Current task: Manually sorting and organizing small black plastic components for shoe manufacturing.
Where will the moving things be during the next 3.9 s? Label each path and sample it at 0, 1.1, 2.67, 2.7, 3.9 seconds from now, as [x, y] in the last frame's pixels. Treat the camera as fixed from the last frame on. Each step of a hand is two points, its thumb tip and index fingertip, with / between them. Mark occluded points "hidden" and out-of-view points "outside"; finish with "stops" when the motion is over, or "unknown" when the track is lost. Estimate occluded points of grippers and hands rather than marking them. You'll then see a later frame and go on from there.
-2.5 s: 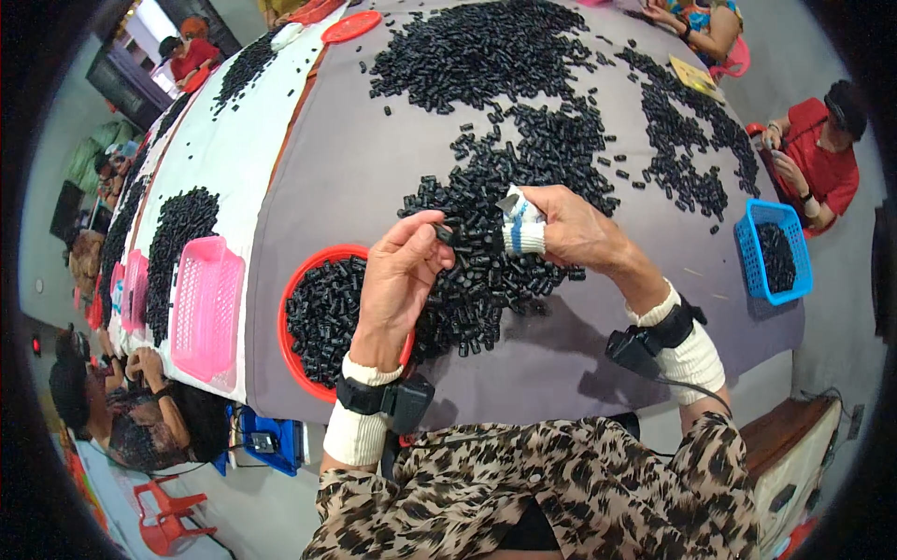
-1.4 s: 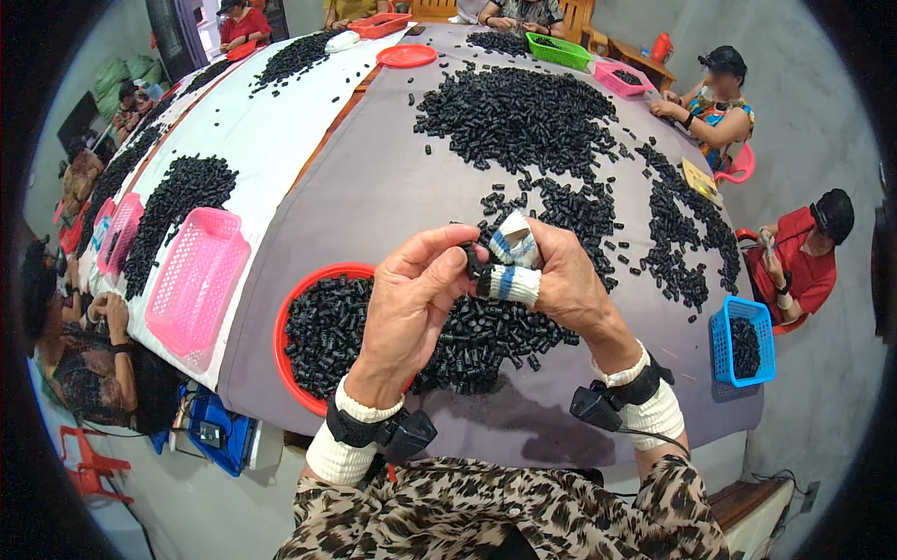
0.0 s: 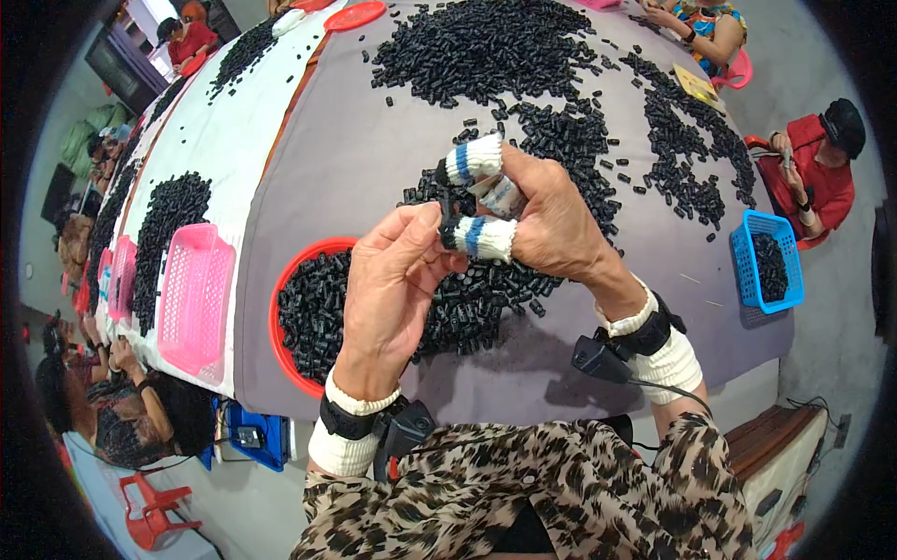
small cloth-wrapped trimming knife: [496, 195] [498, 202] [477, 209] [477, 209] [465, 205]
left hand: [422, 207]/[445, 208] [418, 209]/[436, 178] [407, 203]/[437, 184] stops
right hand: [457, 226]/[462, 184] [457, 245]/[453, 191] [457, 260]/[471, 224] [456, 265]/[469, 226] [448, 263]/[455, 232]

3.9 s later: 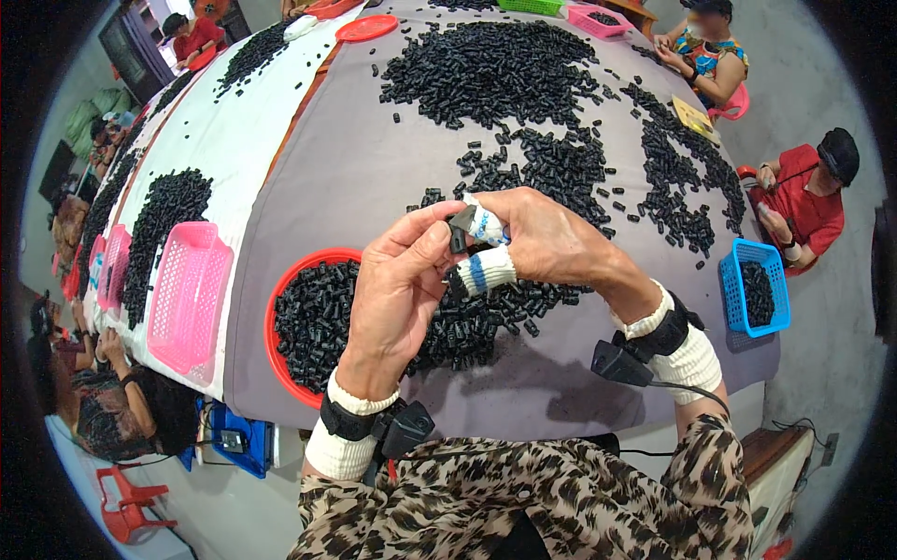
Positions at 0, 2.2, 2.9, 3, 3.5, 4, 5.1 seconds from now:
small black plastic component: [457, 238] [459, 253] [457, 240] [460, 245] [458, 246] [460, 251] [451, 257]
left hand: [437, 224]/[459, 206] [443, 230]/[459, 211] [451, 231]/[456, 211] [447, 227]/[459, 211] [437, 232]/[455, 212] [442, 235]/[457, 214] [446, 245]/[452, 225]

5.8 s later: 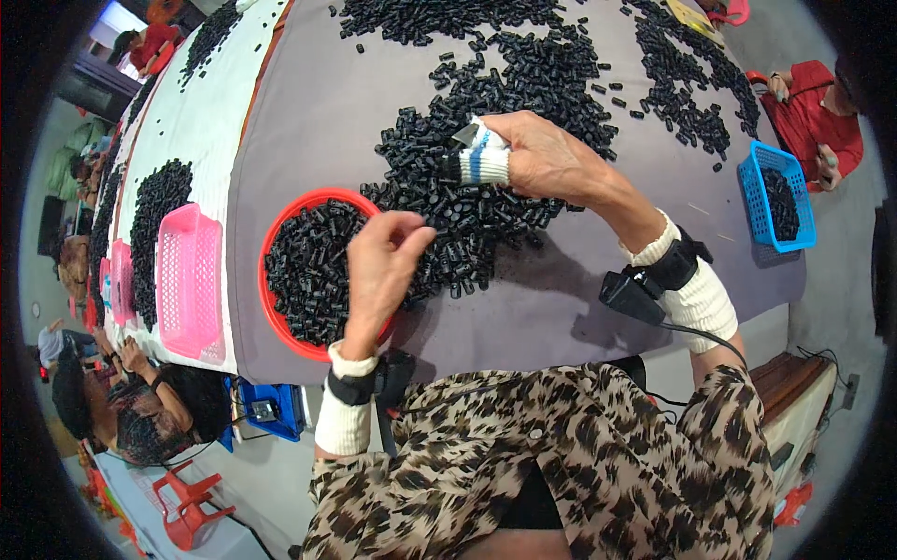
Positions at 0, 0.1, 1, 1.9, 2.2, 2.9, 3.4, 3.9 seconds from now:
small cloth-wrapped trimming knife: [479, 137] [490, 140] [507, 142] [417, 139] [413, 148] [415, 143] [425, 132] [418, 144]
small black plastic component: hidden hidden hidden [364, 167] [367, 169] [377, 163] [384, 164] [391, 172]
left hand: [427, 232]/[417, 224] [456, 231]/[445, 221] [429, 191]/[420, 187] [337, 171]/[351, 136] [334, 167]/[356, 131] [377, 172]/[386, 136] [365, 166]/[383, 128] [365, 173]/[380, 133]
right hand: [458, 165]/[486, 167] [489, 164]/[498, 171] [501, 172]/[510, 177] [383, 192]/[401, 159] [384, 215]/[406, 169] [397, 206]/[425, 162] [401, 191]/[420, 149] [400, 201]/[428, 164]

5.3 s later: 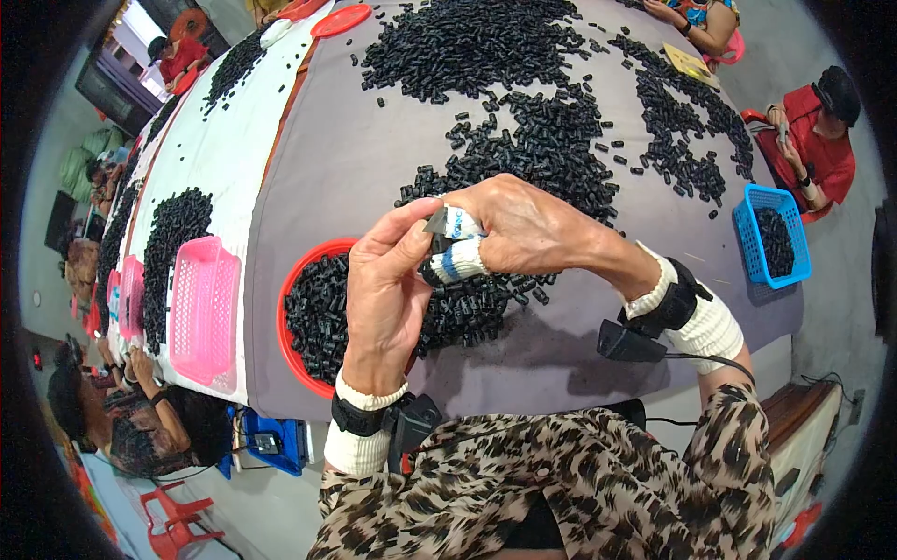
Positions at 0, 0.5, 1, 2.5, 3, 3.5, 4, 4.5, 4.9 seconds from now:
small cloth-wrapped trimming knife: [454, 223] [460, 221] [470, 210] [467, 208] [461, 208] [452, 212] [450, 223] [450, 226] [442, 233]
small black plastic component: [436, 242] [442, 239] [444, 228] [445, 224] [435, 223] [425, 235] [432, 242] [431, 243] [372, 251]
left hand: [421, 227]/[432, 202] [427, 227]/[438, 200] [423, 216]/[437, 190] [444, 221]/[444, 194] [432, 224]/[435, 203] [402, 225]/[419, 204] [411, 225]/[425, 205] [411, 224]/[424, 206] [355, 241]/[362, 226]
right hand: [444, 263]/[450, 237] [454, 259]/[463, 241] [452, 256]/[467, 236] [453, 253]/[465, 226] [446, 253]/[461, 229] [435, 261]/[445, 231] [438, 272]/[450, 243] [439, 267]/[449, 245] [426, 273]/[453, 251]

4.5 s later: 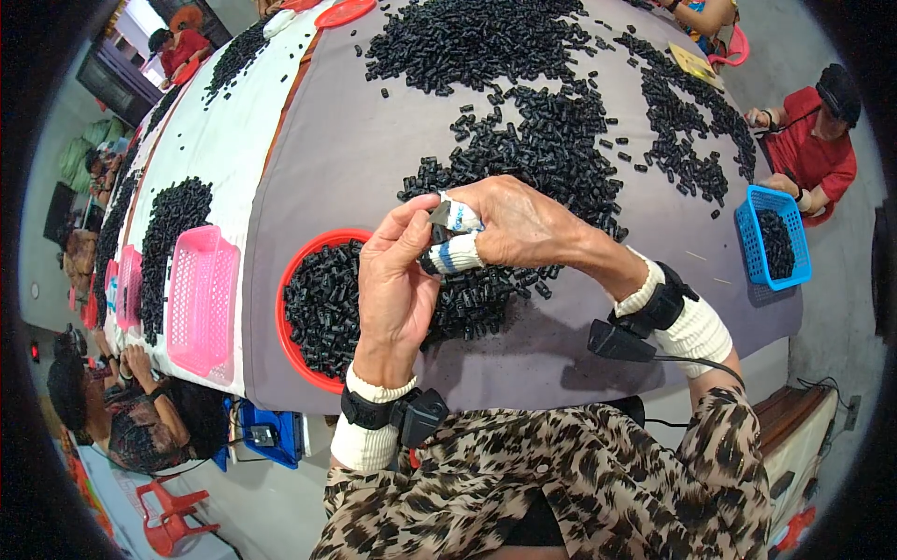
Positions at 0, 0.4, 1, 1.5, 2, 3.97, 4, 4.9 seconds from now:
small cloth-wrapped trimming knife: [455, 217] [447, 224] [513, 193] [521, 204] [467, 197] [467, 192] [466, 190] [450, 196]
small black plastic component: [436, 234] [375, 242] hidden hidden [430, 226] [424, 209] [423, 209] [427, 223]
left hand: [417, 214]/[429, 197] [358, 231]/[365, 216] [474, 253]/[470, 237] [472, 243]/[464, 238] [411, 226]/[411, 199] [414, 214]/[416, 181] [412, 214]/[416, 180] [398, 223]/[410, 188]
right hand: [444, 258]/[454, 236] [431, 264]/[457, 243] [516, 219]/[520, 218] [525, 229]/[519, 226] [441, 238]/[454, 219] [440, 230]/[456, 208] [441, 227]/[459, 205] [436, 253]/[454, 213]

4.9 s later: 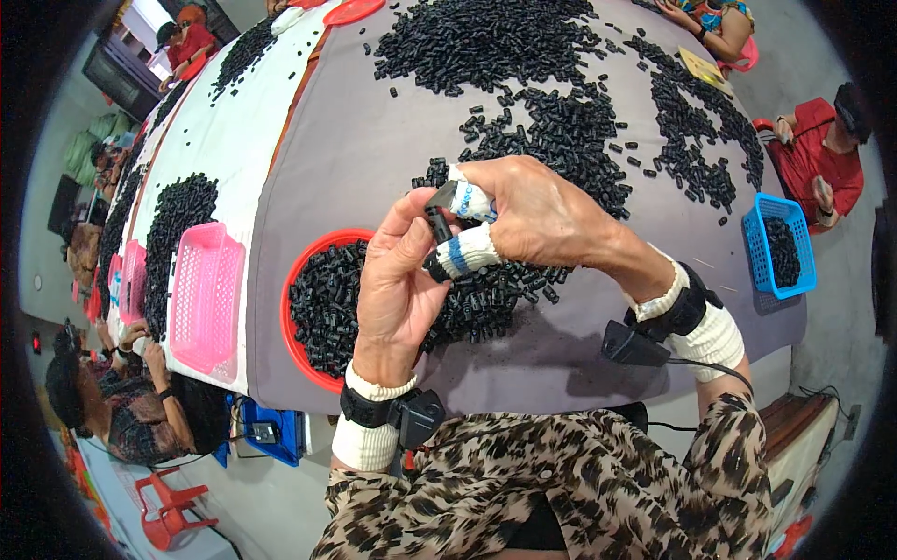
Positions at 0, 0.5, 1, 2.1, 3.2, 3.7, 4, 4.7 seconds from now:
left hand: [409, 225]/[421, 189] [413, 224]/[426, 190] [421, 220]/[436, 183] [417, 211]/[433, 183] [423, 219]/[435, 188] [412, 214]/[430, 184] [439, 223]/[445, 187] [419, 212]/[434, 188]

